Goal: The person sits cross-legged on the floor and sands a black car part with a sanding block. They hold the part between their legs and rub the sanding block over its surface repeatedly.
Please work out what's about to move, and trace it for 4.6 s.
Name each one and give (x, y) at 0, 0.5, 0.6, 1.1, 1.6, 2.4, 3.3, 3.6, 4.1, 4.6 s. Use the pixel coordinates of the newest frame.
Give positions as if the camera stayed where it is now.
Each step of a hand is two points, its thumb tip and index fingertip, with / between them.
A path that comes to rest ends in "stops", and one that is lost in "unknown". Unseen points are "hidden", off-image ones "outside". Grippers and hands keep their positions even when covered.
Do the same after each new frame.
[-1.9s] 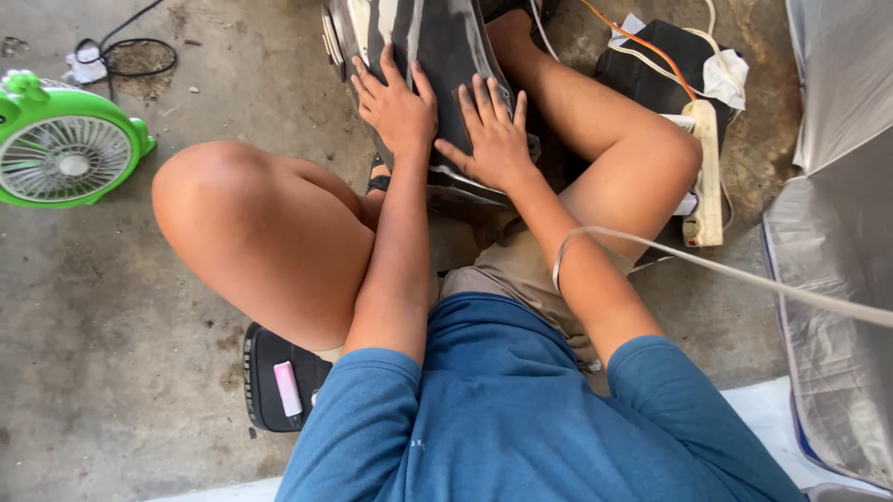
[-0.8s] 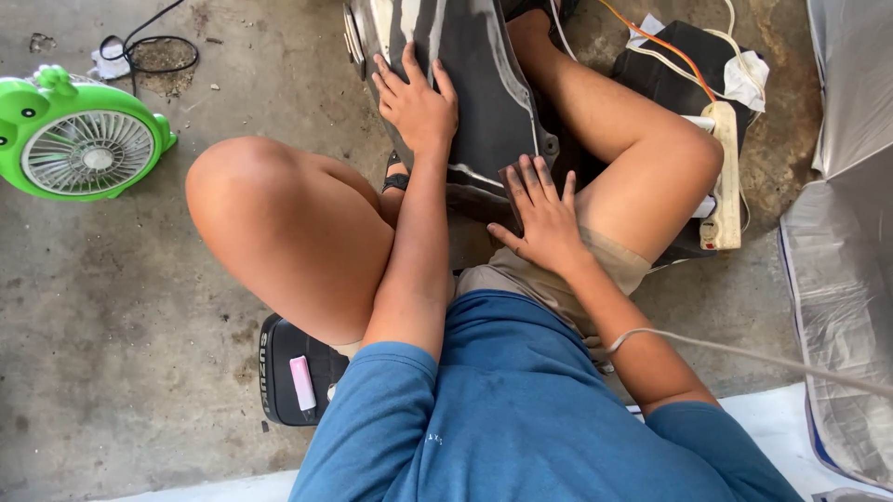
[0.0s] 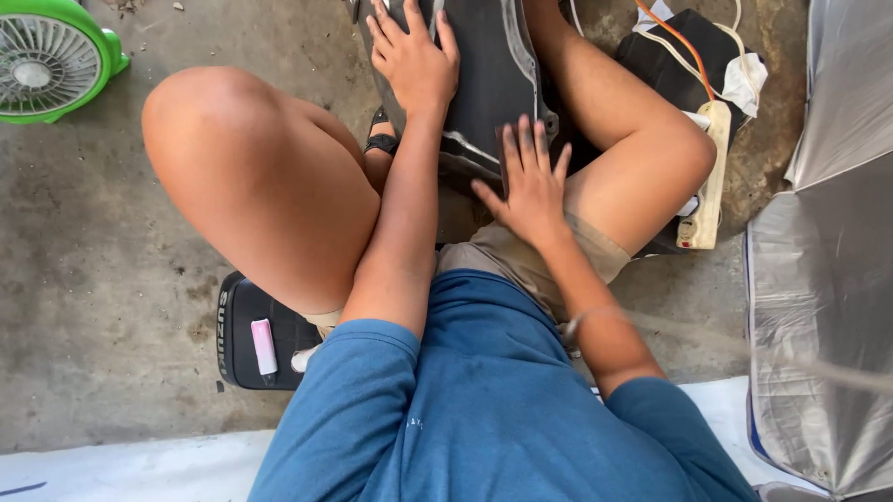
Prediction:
black motorcycle fuel tank with pale streaks: (458, 67) (466, 72) (467, 71) (460, 54) (457, 22) (461, 31) (456, 28) stops
small dark brown sanding block: (509, 149) (518, 172) (517, 154) (518, 168) (515, 100) (519, 164) hidden hidden hidden hidden
left hand: (440, 19)/(406, 0) (444, 23)/(411, 2) (444, 21)/outside (443, 18)/outside (447, 12)/outside (445, 21)/outside stops
right hand: (476, 185)/(511, 128) (489, 206)/(518, 153) (488, 186)/(518, 132) (489, 201)/(520, 147) (477, 135)/(514, 77) (486, 199)/(519, 144) (468, 121)/(506, 67) (470, 165)/(506, 107) (471, 101)/(511, 45) (478, 118)/(518, 62)

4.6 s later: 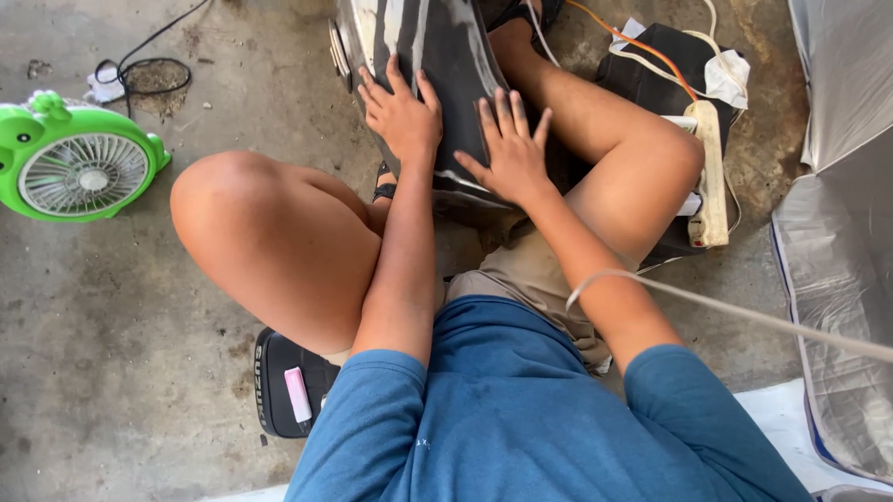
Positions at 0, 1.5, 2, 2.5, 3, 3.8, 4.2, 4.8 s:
black motorcycle fuel tank with pale streaks: (426, 84) (431, 99) (441, 120) (438, 117) (443, 129) (447, 116) (436, 102) (436, 100)
small dark brown sanding block: hidden hidden hidden (485, 159) (485, 140) (484, 110) (445, 87) (481, 104)
left hand: (421, 77)/(390, 56) (421, 79)/(389, 59) (419, 81)/(387, 66) (416, 79)/(385, 60) (488, 106)/(472, 80) (544, 157)/(509, 104) (504, 119)/(469, 78) (538, 148)/(508, 99)
right hand: (459, 154)/(486, 100) (445, 123)/(468, 70) (460, 191)/(478, 136) (457, 208)/(473, 148) (516, 108)/(501, 88) (597, 78)/(551, 71) (532, 97)/(530, 101) (528, 95)/(525, 103)

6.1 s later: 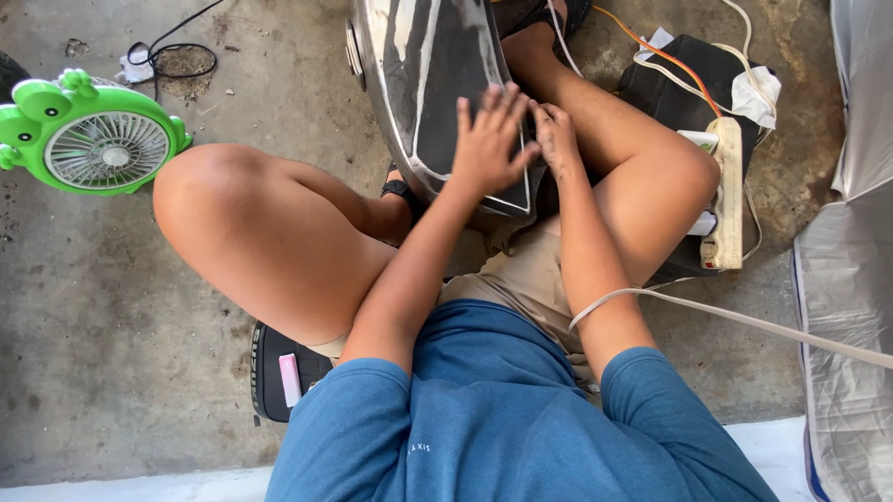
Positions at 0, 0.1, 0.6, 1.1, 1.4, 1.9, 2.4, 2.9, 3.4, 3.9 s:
left hand: (537, 144)/(521, 95) (501, 113)/(478, 70) (518, 132)/(497, 87) (527, 141)/(515, 95) (559, 175)/(539, 116) (552, 158)/(521, 104) (548, 152)/(526, 100) (565, 171)/(541, 109) (566, 171)/(541, 108) (564, 176)/(536, 114)

